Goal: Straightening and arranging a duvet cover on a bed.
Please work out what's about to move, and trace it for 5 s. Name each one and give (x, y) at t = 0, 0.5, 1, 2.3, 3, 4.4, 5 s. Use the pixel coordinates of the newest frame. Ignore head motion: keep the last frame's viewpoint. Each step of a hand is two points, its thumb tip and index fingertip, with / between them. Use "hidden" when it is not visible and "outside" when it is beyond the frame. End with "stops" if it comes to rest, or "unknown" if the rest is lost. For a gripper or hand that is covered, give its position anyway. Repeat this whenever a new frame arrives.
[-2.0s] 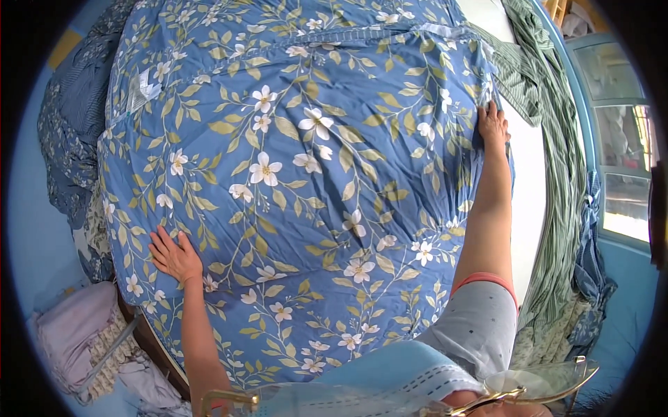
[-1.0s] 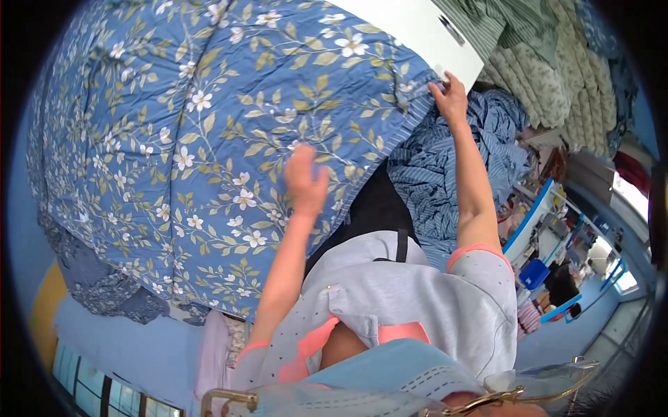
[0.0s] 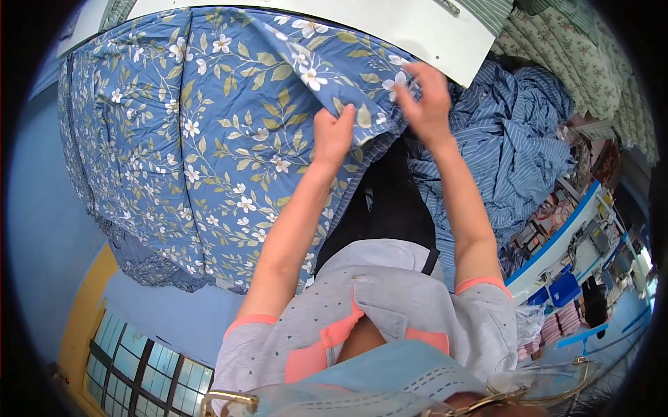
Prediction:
blue floral duvet cover: (230, 141) (239, 124) (233, 130) (250, 114) (260, 104) (241, 125) (238, 189)
left hand: (355, 107)/(357, 106) (374, 85)/(370, 103) (362, 100)/(363, 107) (385, 94)/(371, 103) (387, 85)/(373, 107) (384, 85)/(369, 93) (410, 42)/(406, 65)
right hand: (396, 90)/(400, 77) (381, 104)/(388, 105) (401, 84)/(400, 72) (402, 107)/(396, 104) (395, 100)/(403, 99) (402, 72)/(401, 65) (393, 82)/(395, 68)

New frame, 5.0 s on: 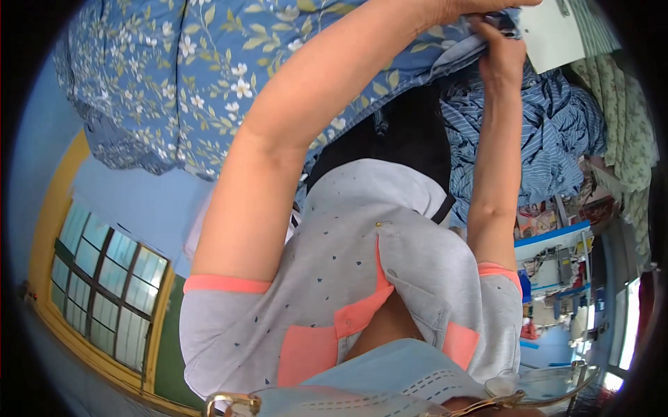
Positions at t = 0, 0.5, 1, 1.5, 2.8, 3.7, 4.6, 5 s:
blue floral duvet cover: (240, 68) (301, 100) (269, 88) (228, 94) (247, 78) (264, 49) (261, 29) (276, 17)
left hand: (525, 3)/(499, 16) (397, 127)/(425, 106) (275, 159)/(277, 145) (216, 188)/(218, 184) (216, 96)/(198, 102) (389, 84)/(387, 48) (465, 22)/outside outside/(422, 6)
right hand: (474, 22)/(482, 11) outside unknown

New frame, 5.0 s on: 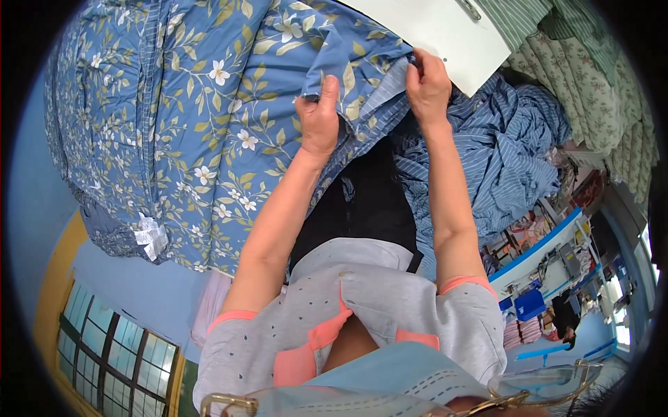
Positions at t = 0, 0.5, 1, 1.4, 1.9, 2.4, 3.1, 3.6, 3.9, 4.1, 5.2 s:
blue floral duvet cover: (224, 125) (223, 127) (224, 127) (228, 115) (221, 114) (228, 117) (228, 107) (226, 104) (241, 95) (234, 97) (211, 134)
left hand: (330, 77)/(338, 83) (303, 74)/(310, 71) (374, 73)/(371, 71) (341, 71)/(336, 61) (345, 71)/(342, 58) (369, 74)/(362, 68) (336, 78)/(330, 70) (350, 89)/(339, 73) (349, 108)/(341, 96) (333, 91)/(326, 80) (387, 78)/(363, 63)
right hand: (413, 66)/(415, 55) (420, 50)/(418, 39) (430, 59)/(425, 51) (393, 72)/(395, 61) (422, 75)/(431, 69) (427, 76)/(433, 79) (416, 68)/(423, 66) (416, 68)/(417, 70) (340, 101)/(349, 102) (402, 71)/(409, 69) (383, 70)/(389, 67)

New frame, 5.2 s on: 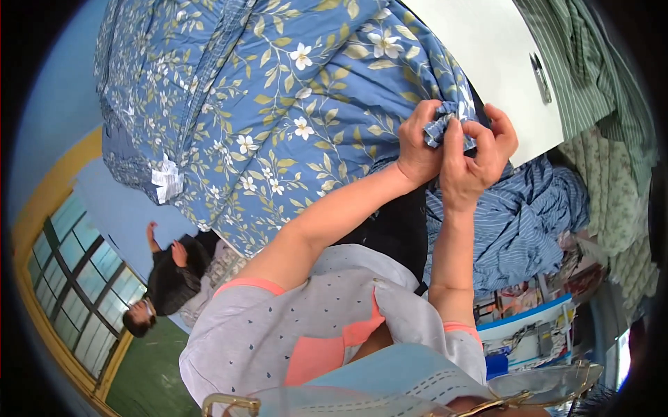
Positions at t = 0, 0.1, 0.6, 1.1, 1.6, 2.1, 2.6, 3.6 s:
blue floral duvet cover: (277, 115) (273, 115) (284, 105) (282, 106) (281, 112) (281, 133) (271, 148) (260, 157)
left hand: (453, 125)/(438, 104) (447, 122)/(438, 108) (435, 116)/(429, 102) (450, 155)/(431, 119) (417, 129)/(426, 130) (443, 188)/(449, 165) (287, 216)/(303, 192) (261, 246)/(267, 239)
right hand: (456, 120)/(463, 120) (459, 118)/(467, 109) (459, 116)/(469, 92) (481, 118)/(472, 104) (467, 129)/(456, 114) (458, 121)/(466, 109) (495, 97)/(493, 87) (524, 4)/outside

